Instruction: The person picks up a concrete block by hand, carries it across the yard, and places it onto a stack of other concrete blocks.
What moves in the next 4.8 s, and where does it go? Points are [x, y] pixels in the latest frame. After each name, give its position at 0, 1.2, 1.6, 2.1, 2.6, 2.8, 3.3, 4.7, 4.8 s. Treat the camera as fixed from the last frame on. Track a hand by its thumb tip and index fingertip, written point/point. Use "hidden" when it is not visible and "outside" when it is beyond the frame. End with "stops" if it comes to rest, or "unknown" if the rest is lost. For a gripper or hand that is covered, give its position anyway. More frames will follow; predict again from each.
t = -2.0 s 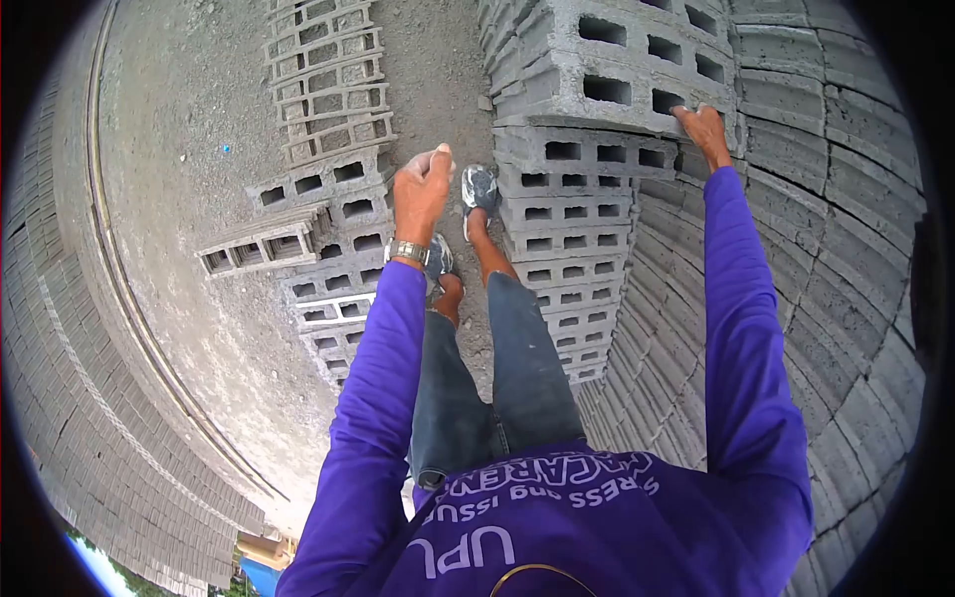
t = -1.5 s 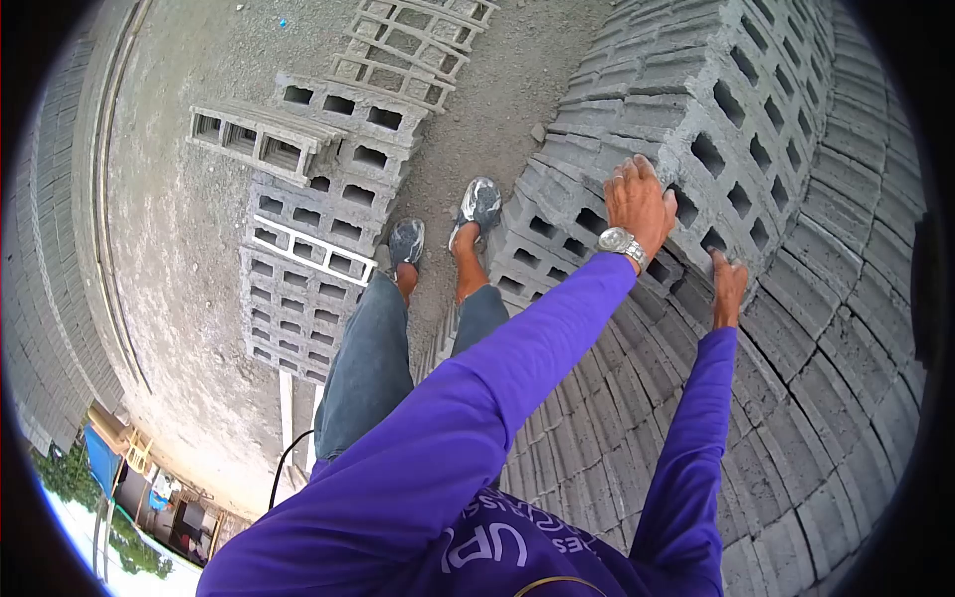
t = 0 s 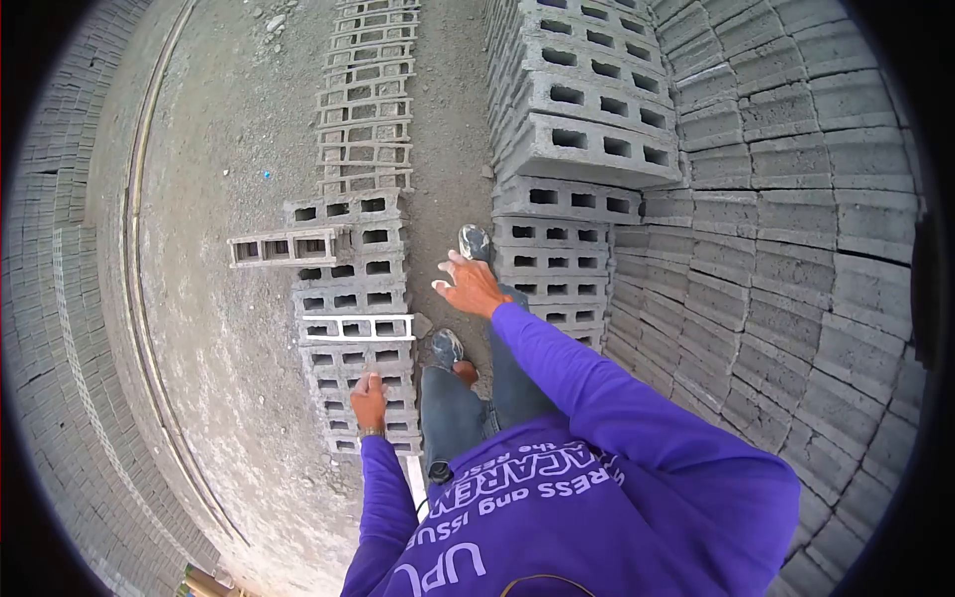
left hand: [377, 371]/[379, 372] [397, 454]/[405, 449] [440, 462]/[450, 457] [379, 479]/[388, 473] [382, 458]/[392, 456] [358, 448]/[369, 447] [370, 453]/[379, 453] [435, 493]/[437, 491] [432, 482]/[432, 480]
right hand: [438, 284]/[445, 266] [536, 240]/[542, 242] [477, 250]/[484, 246] [498, 315]/[507, 306] [470, 252]/[478, 249] [462, 230]/[471, 230] [504, 264]/[510, 263] [388, 332]/[387, 325] [385, 340]/[385, 333]

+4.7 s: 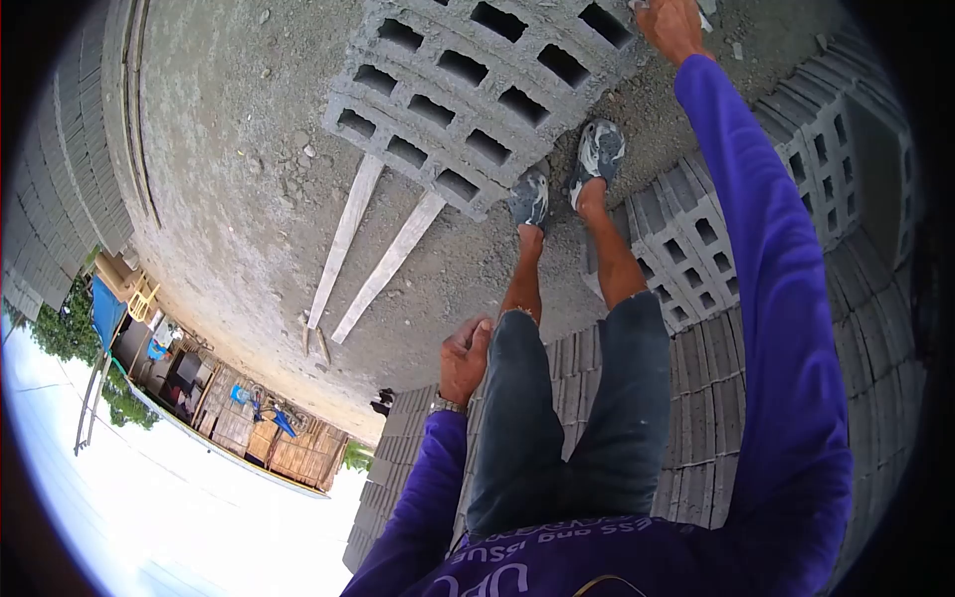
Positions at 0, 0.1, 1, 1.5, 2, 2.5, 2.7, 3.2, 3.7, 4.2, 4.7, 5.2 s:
white ladder-shaped frame: hidden hidden [630, 253] [613, 212] [595, 200] [607, 219] [616, 221] [638, 197] [616, 144] [633, 166] [666, 179] [704, 195]
left hand: [484, 325]/[481, 316] [495, 301]/[487, 290] [501, 198]/[466, 192] [488, 207]/[455, 207] [479, 218]/[439, 203] [485, 208]/[450, 188] [511, 212]/[482, 187] [515, 186]/[486, 180] [518, 183]/[477, 164] [527, 186]/[491, 168] [558, 131]/[527, 122] [556, 143]/[528, 137]
right hand: [646, 4]/outside [646, 5]/outside [602, 243]/[577, 245] [586, 211]/[567, 211] [570, 200]/[551, 204] [576, 215]/[563, 218] [587, 218]/[564, 226] [610, 192]/[590, 192] [603, 164]/[581, 167] [607, 170]/[588, 176] [639, 176]/[614, 181] [674, 180]/[651, 181]

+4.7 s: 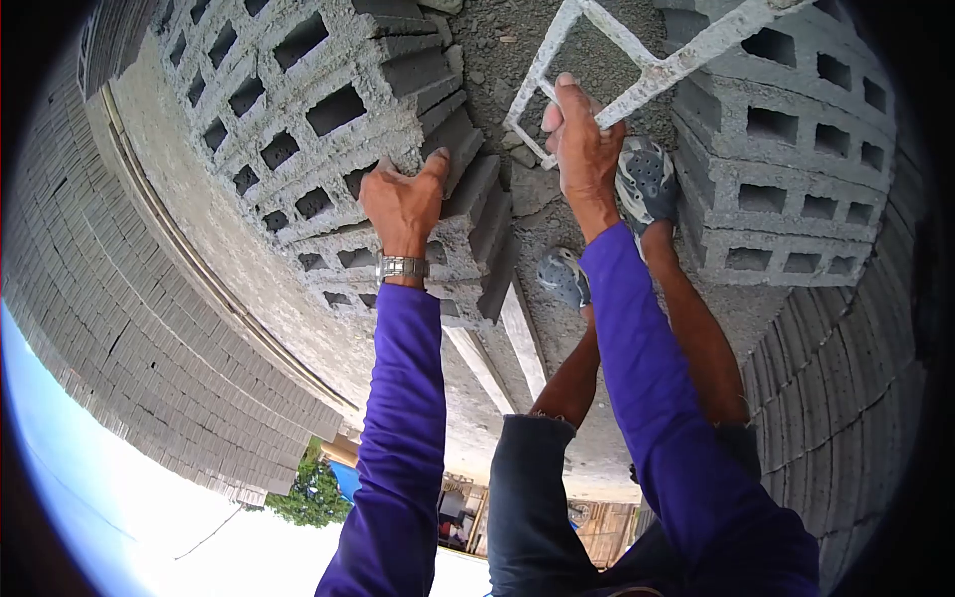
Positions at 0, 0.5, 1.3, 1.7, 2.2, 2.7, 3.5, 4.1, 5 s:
white ladder-shaped frame: [619, 37] outside [177, 263] outside outside outside outside outside outside
gray hollow concrete block: [278, 149] [278, 149] [278, 149] [278, 149] [278, 149] [278, 149] [278, 149] [275, 153] [243, 88]
gray hollow concrete block: [315, 201] [313, 209] [304, 222] [309, 214] [309, 204] [305, 206] [296, 158] stops
left hand: [438, 155]/[404, 183] [444, 171]/[415, 198] [417, 184]/[403, 188] [447, 171]/[416, 191] [427, 186]/[394, 201] [428, 192]/[401, 211] [400, 97]/[347, 110] [397, 112]/[345, 151] [362, 8]/[328, 50]
right hand: [567, 83]/[555, 128] [524, 24]/[516, 76] [184, 277]/[228, 268] [506, 45]/[514, 86] [507, 26]/[504, 71] [477, 39]/[478, 78] outside/[536, 17] outside/[461, 9] outside

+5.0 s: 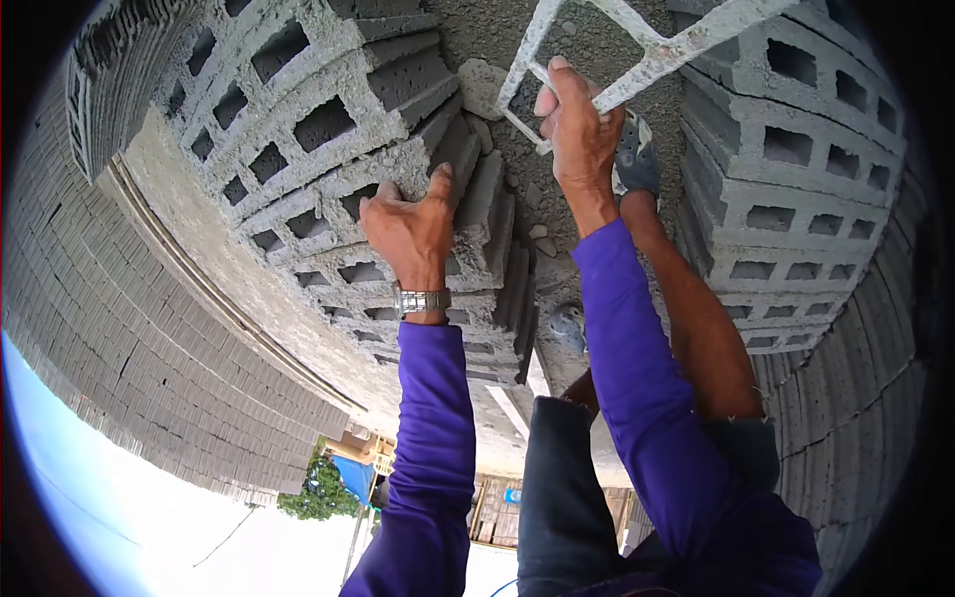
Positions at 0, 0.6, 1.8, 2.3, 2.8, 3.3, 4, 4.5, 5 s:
white ladder-shaped frame: [619, 21] [545, 25] outside outside outside outside outside outside hidden
left hand: [433, 170]/[402, 210] [430, 201]/[406, 239] [367, 124]/[321, 137] [387, 111]/[347, 165] [395, 111]/[345, 165] [294, 43]/[260, 78] [331, 29]/[293, 75] [366, 12]/[330, 58] [292, 149]/[279, 144]
right hand: [562, 70]/[546, 111] [522, 74]/[520, 109] [560, 20]/[551, 68] outside outside/[508, 23] outside/[621, 14] unknown

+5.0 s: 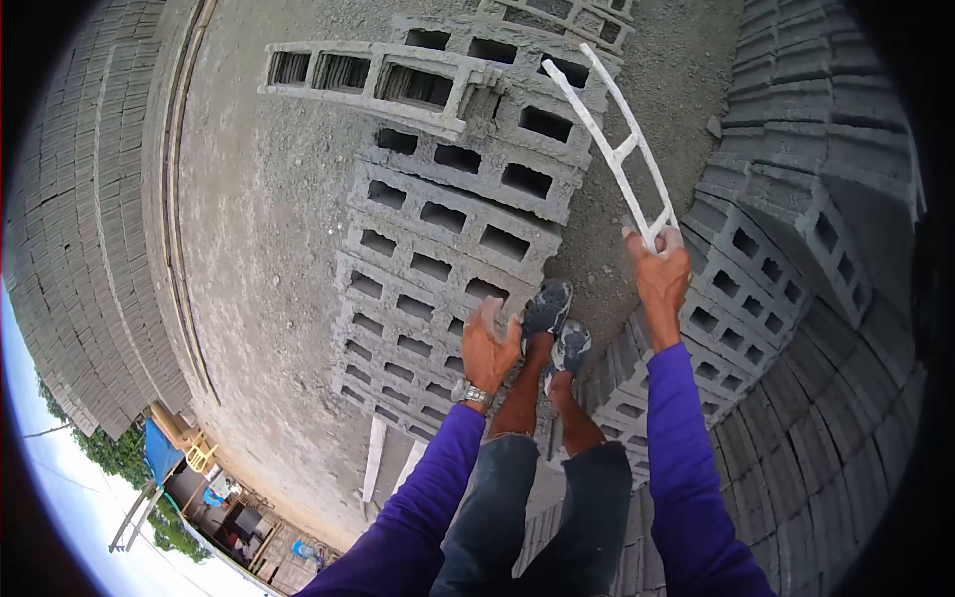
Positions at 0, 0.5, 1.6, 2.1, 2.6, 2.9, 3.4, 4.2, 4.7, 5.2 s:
white ladder-shaped frame: [622, 146] [558, 98] stops
gray hollow concrete block: [443, 216] [443, 216] [474, 243] [650, 339] [802, 321] [811, 308] [816, 303] stops
gray hollow concrete block: [430, 266] [430, 266] [430, 266] [430, 266] [430, 266] [430, 266] [430, 266] [440, 265] [560, 343] [776, 362]
left hand: [513, 319]/[497, 301] [385, 301]/[376, 295] [416, 244]/[384, 232] [567, 363]/[534, 336] [785, 297]/[766, 286] [792, 280]/[773, 272] [749, 302]/[720, 274] [369, 240]/[349, 236] [480, 344]/[454, 330] [746, 349]/[725, 341]
right hand: [630, 232]/[648, 242] [539, 212]/[547, 198] [526, 259]/[546, 275] [687, 369]/[697, 382] [813, 347]/[813, 360] [825, 326]/[825, 339] [839, 324]/[848, 331] [443, 281]/[472, 297] [588, 359]/[602, 370] [790, 381]/[791, 393]

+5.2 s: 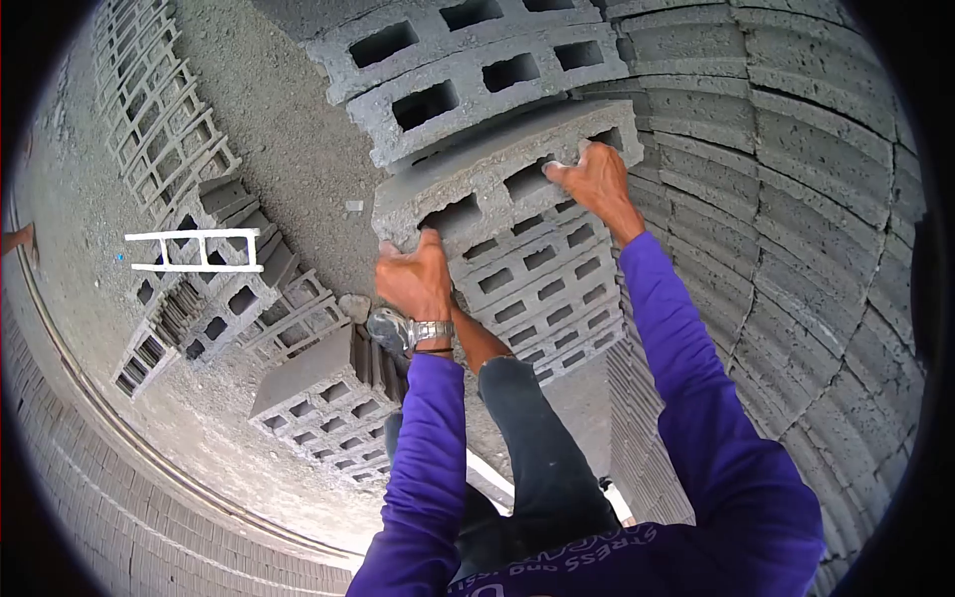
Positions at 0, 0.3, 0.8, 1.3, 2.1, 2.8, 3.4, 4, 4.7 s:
gray hollow concrete block: [515, 176] [525, 148] [546, 127] [564, 106] [533, 123] [533, 123] [533, 123] [533, 123] hidden
gray hollow concrete block: [303, 403] [303, 403] [303, 403] [303, 403] [296, 413] [365, 420] [547, 236] [544, 212] [420, 328]
left hand: [424, 234]/[403, 252] [444, 181]/[424, 205] [423, 241]/[390, 242] [351, 417]/[350, 413] [270, 422]/[266, 426] [324, 455]/[317, 454] [463, 266]/[439, 282] [417, 378]/[406, 372] [299, 434]/[294, 436]
right hand: [552, 170]/[580, 170] [560, 131]/[590, 140] [556, 127]/[584, 127] [560, 121]/[594, 114] [317, 420]/[326, 396] [399, 402]/[421, 393] [580, 210]/[605, 209] [565, 192]/[607, 169] [352, 434]/[358, 415]

